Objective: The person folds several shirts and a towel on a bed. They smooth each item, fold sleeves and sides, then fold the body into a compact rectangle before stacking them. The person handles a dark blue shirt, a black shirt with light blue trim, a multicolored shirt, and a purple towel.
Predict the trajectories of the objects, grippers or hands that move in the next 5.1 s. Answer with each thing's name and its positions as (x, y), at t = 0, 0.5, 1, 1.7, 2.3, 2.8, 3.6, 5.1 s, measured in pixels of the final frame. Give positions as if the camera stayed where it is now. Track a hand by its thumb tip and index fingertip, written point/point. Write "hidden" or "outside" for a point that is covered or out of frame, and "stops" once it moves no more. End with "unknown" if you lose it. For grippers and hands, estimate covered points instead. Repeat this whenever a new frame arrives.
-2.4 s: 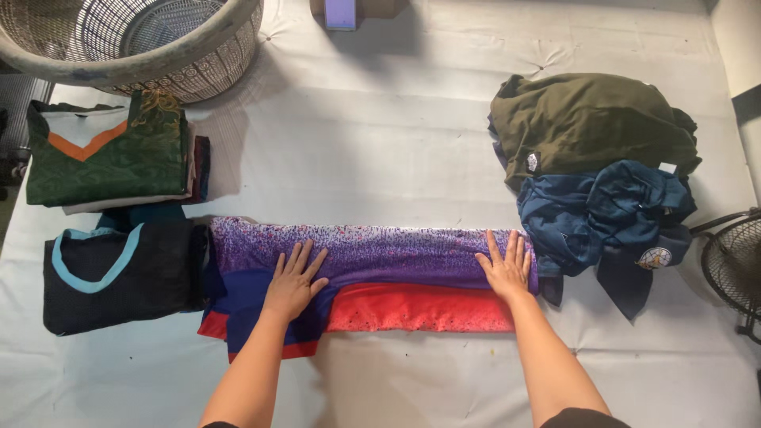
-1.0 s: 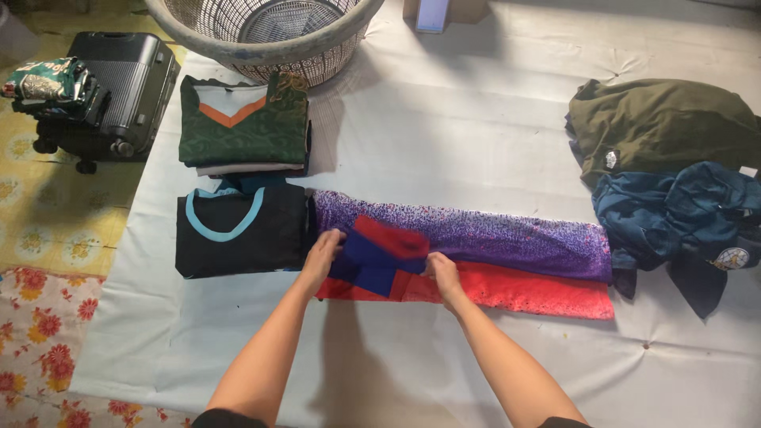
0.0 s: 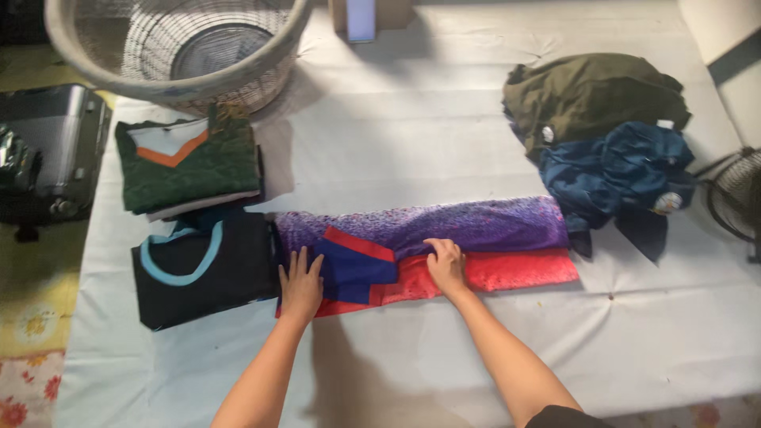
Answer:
multicolored purple, red and white jersey: (422, 253) (410, 252) (415, 248) (390, 253) (367, 260) (374, 257) (381, 264) (395, 269)
left hand: (321, 280)/(320, 254) (408, 274)/(414, 252) (435, 289)/(441, 271) (397, 238)/(407, 237) (384, 266)/(373, 245) (409, 275)/(403, 253) (400, 265)/(393, 257) (370, 264)/(374, 262)
right hand: (432, 255)/(427, 242) (521, 242)/(523, 233) (540, 233)/(557, 234) (475, 237)/(472, 210) (469, 247)/(466, 229) (463, 255)/(465, 244) (428, 263)/(415, 241) (413, 260)/(408, 261)

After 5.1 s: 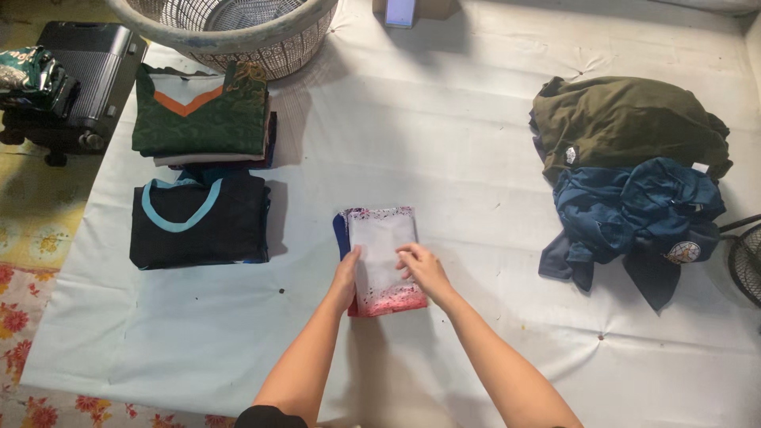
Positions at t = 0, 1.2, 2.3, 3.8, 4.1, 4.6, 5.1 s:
multicolored purple, red and white jersey: (383, 260) (385, 261) (393, 255) (284, 233) (205, 195) (213, 202) (203, 204)
left hand: (361, 250)/(367, 249) (377, 284)/(365, 253) (356, 289)/(349, 280) (248, 250)/(241, 224) (167, 212)/(162, 187) (181, 227)/(167, 208) (227, 209)/(211, 180)
right hand: (401, 254)/(397, 255) (395, 264)/(394, 248) (440, 273)/(448, 270) (330, 241)/(328, 219) (254, 204)/(255, 180) (254, 209)/(263, 188) (274, 208)/(279, 197)

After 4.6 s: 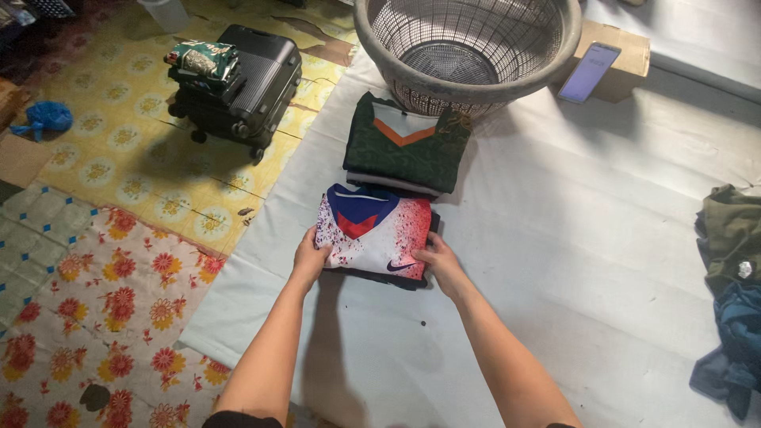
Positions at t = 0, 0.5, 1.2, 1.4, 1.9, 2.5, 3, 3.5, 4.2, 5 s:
dark teal-blue T-shirt: (742, 323) (742, 323) (742, 323) (742, 323) (742, 323) (742, 323) (758, 326) (746, 323) (671, 345) (581, 349)
left hand: (331, 247)/(320, 225) (395, 248)/(388, 217) (400, 257)/(398, 227) (401, 257)/(399, 227) (493, 313)/(501, 295) (634, 372)/(641, 362) (700, 388)/(705, 377) (688, 382)/(693, 373) (663, 379)/(670, 374) (593, 366)/(609, 348)
right hand: (415, 253)/(419, 232) (430, 256)/(429, 244) (474, 294)/(471, 283) (491, 303)/(488, 291) (549, 332)/(546, 317) (677, 389)/(675, 376) (725, 380)/(726, 364) (711, 368)/(711, 362) (692, 399)/(696, 390) (638, 401)/(631, 393)

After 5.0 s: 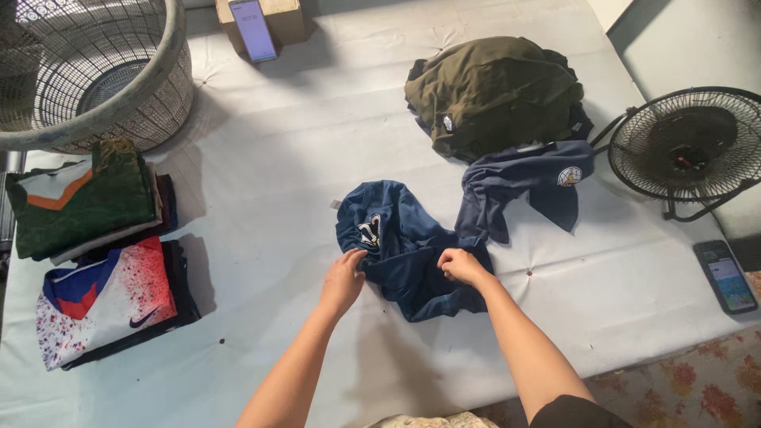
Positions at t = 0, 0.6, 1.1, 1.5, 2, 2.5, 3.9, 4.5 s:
dark teal-blue T-shirt: (407, 253) (408, 255) (388, 261) (387, 262) (381, 278) (389, 289) (333, 214) (315, 203)
left hand: (363, 274)/(366, 252) (369, 284)/(367, 277) (284, 307)/(285, 302) (315, 307)/(319, 307) (331, 272)/(330, 228) (342, 247)/(332, 238) (171, 209)/(190, 191) (231, 313)/(236, 284)
right hand: (443, 268)/(439, 265) (434, 271)/(424, 250) (440, 249)/(438, 244) (424, 247)/(437, 208) (383, 243)/(379, 241) (373, 285)/(362, 267) (471, 136)/(460, 126) (445, 245)/(434, 224)

